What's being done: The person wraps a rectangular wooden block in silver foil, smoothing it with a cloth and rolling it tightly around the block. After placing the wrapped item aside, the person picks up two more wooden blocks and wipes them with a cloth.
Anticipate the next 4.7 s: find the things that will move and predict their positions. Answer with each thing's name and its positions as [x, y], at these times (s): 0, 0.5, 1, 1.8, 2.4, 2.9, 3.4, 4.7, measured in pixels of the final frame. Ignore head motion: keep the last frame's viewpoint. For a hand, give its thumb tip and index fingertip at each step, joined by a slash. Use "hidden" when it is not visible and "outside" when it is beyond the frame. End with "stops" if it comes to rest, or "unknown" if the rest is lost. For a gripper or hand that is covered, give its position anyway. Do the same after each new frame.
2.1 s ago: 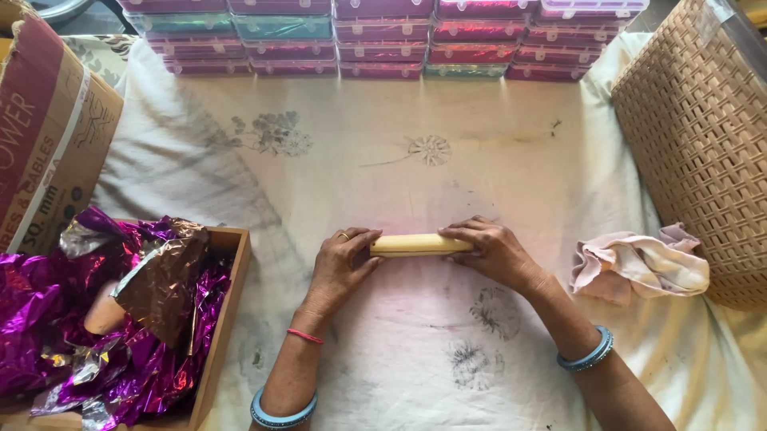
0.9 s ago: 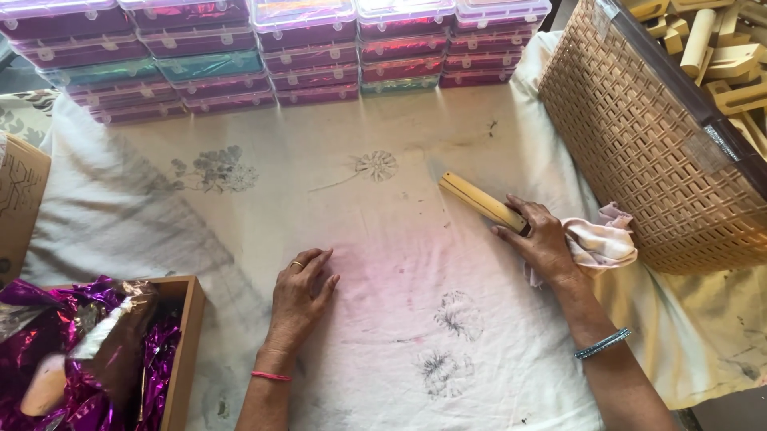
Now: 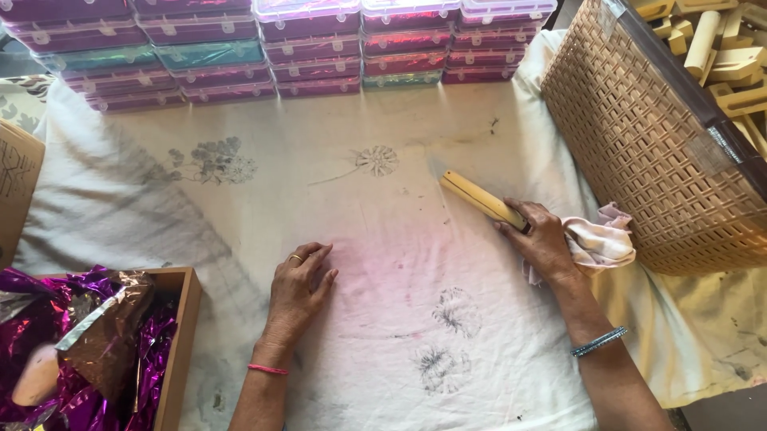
long wooden block: [483, 200] [487, 201] [477, 211] [466, 207] stops
slotted wooden block: [487, 198] [490, 197] [468, 195] stops
silver and copper foil sheet: [110, 333] [110, 333] [110, 333] [110, 333] [110, 333] [97, 324] [156, 311] [356, 298]
left hand: [334, 272]/[330, 247] [333, 271]/[329, 247] [333, 273]/[329, 249] [326, 287]/[320, 267] [44, 394]/outside [128, 372]/[62, 333] [152, 372]/[96, 327] [359, 270]/[354, 253]
right hand: [496, 226]/[506, 201] [497, 228]/[511, 197] [495, 225]/[525, 187] [478, 226]/[491, 195] [372, 270]/[364, 242] [116, 323]/[43, 278] [199, 303]/[170, 304] [405, 255]/[393, 251]

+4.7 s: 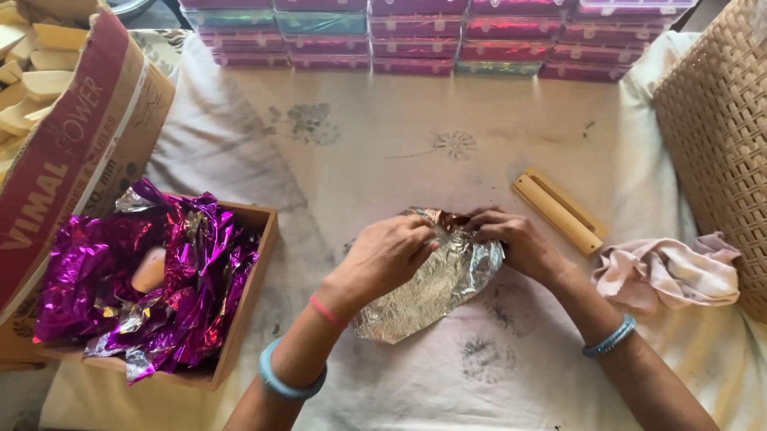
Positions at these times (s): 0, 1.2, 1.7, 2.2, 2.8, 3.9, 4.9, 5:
silver and copper foil sheet: [425, 275] [432, 242] [431, 235] [429, 246] [429, 247] [430, 255] [438, 250] [433, 242]
pale pink cloth: [666, 273] [666, 273] [645, 259] [461, 241] [405, 200] [443, 212] [428, 264] [446, 230]
left hand: [438, 247]/[434, 232] [454, 266]/[448, 212] [459, 278]/[439, 215] [447, 289]/[446, 228] [447, 312]/[430, 250] [447, 320]/[431, 255] [424, 207]/[423, 190] [427, 218]/[422, 194]
right hand: [481, 246]/[471, 239] [466, 232]/[467, 208] [599, 279]/[649, 239] [467, 273]/[460, 245] [417, 217]/[404, 203] [444, 217]/[431, 203] [427, 307]/[413, 280] [434, 252]/[426, 235]

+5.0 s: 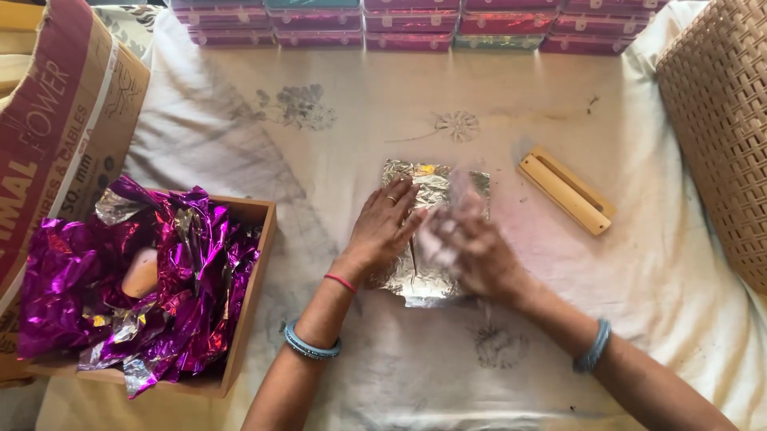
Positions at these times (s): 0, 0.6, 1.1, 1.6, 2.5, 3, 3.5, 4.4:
silver and copper foil sheet: [429, 235] [431, 241] [437, 241] [439, 260] [413, 212] [412, 217] [415, 225] [407, 230]
pale pink cloth: [448, 227] [450, 229] [400, 265] [542, 292] [634, 275] [634, 275] [599, 270] [407, 181]
left hand: [423, 211]/[414, 185] [412, 213]/[400, 176] [400, 196]/[388, 159] [442, 201]/[429, 178] [364, 235]/[353, 244] [450, 233]/[453, 205] [437, 273]/[424, 214] [443, 289]/[415, 214]
right hand: [431, 246]/[423, 229] [449, 259]/[430, 233] [396, 278]/[377, 261] [541, 329]/[517, 309] [390, 257]/[402, 216] [437, 265]/[436, 220] [591, 306]/[618, 246] [415, 184]/[402, 157]

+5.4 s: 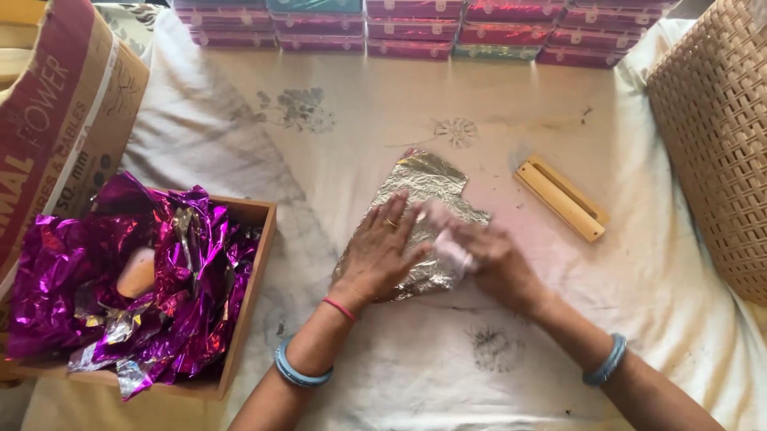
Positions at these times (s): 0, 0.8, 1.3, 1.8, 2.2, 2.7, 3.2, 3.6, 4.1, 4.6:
long wooden block: [558, 204] [558, 204] [558, 204] [558, 204] [554, 199] [546, 216] [526, 221] [558, 196] [560, 185] [560, 185]
silver and copper foil sheet: [411, 227] [421, 230] [417, 243] [412, 237] stops
pale pink cloth: [451, 239] [392, 230] [462, 308] [695, 292] stops
left hand: [425, 239]/[414, 200] [386, 228]/[380, 186] [436, 256]/[431, 217] [444, 257]/[431, 216] [443, 257]/[431, 217] [444, 258]/[431, 217] [444, 259]/[432, 217] [443, 259]/[431, 219] stops
right hand: [452, 251]/[445, 238] [383, 246]/[372, 216] [465, 330]/[451, 307] [626, 246]/[633, 226] [548, 214]/[563, 196] [553, 206]/[558, 195] [524, 235]/[537, 202] [548, 221]/[564, 202] [560, 202]/[568, 181] [552, 201]/[565, 181]

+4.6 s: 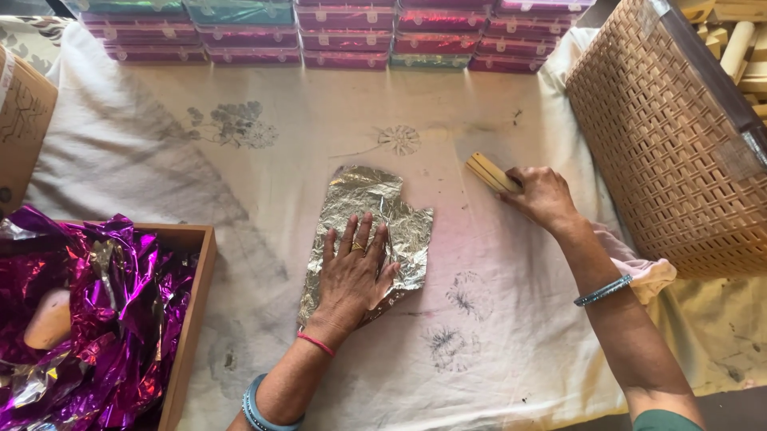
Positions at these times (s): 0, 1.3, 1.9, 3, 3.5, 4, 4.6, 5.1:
long wooden block: [503, 182] [387, 199] [367, 202] [378, 217] [376, 216] [365, 219] [367, 215] [358, 215]
slotted wooden block: [500, 188] [385, 206] [365, 211] [376, 225] [374, 225] [363, 226] [365, 223] [358, 223]
silver and copper foil sheet: [369, 244] [369, 244] [369, 244] [372, 238] [378, 234] [372, 242] [372, 256] [366, 262]
left hand: [395, 265]/[381, 226] [393, 260]/[377, 221] [395, 265]/[376, 220] [361, 241]/[359, 204] [364, 240]/[362, 203] [362, 243]/[362, 201] [333, 215]/[344, 162] [333, 211]/[326, 213]
right hand: [498, 198]/[507, 178] [396, 214]/[404, 197] [381, 213]/[382, 196] [375, 211]/[381, 185] [385, 188]/[393, 169] [383, 216]/[380, 208] [390, 227]/[382, 215] [390, 229]/[381, 219]

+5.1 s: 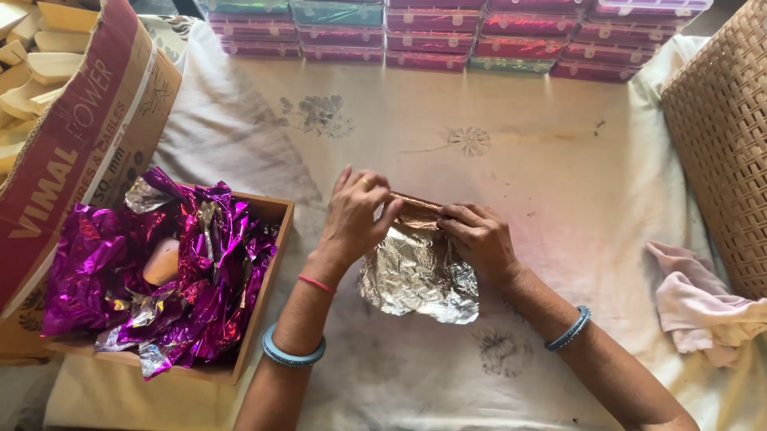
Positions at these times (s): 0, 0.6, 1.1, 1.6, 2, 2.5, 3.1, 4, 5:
long wooden block: [419, 212] [444, 221] [443, 221] [439, 216] [441, 216] [439, 213] [429, 214] [442, 225] [445, 226]
slotted wooden block: [418, 219] [442, 229] [442, 228] [438, 224] [440, 223] [438, 219] [427, 221] [441, 231] [444, 233]
silver and copper foil sheet: [419, 261] [428, 271] [425, 263] [429, 255] [429, 244] [428, 243] [428, 249] [430, 261] [437, 265]
left hand: [395, 207]/[389, 208] [427, 222]/[430, 204] [429, 223]/[432, 203] [428, 220]/[431, 199] [424, 225]/[432, 201] [422, 226]/[430, 202] [421, 251]/[419, 236] [428, 228]/[431, 217] [415, 233]/[431, 216]
right hand: [448, 231]/[441, 220] [504, 209]/[502, 199] [479, 223]/[483, 200] [452, 230]/[462, 207] [474, 229]/[464, 203] [458, 224]/[451, 204] [447, 229]/[453, 212] [452, 240]/[451, 218] [457, 235]/[458, 218]

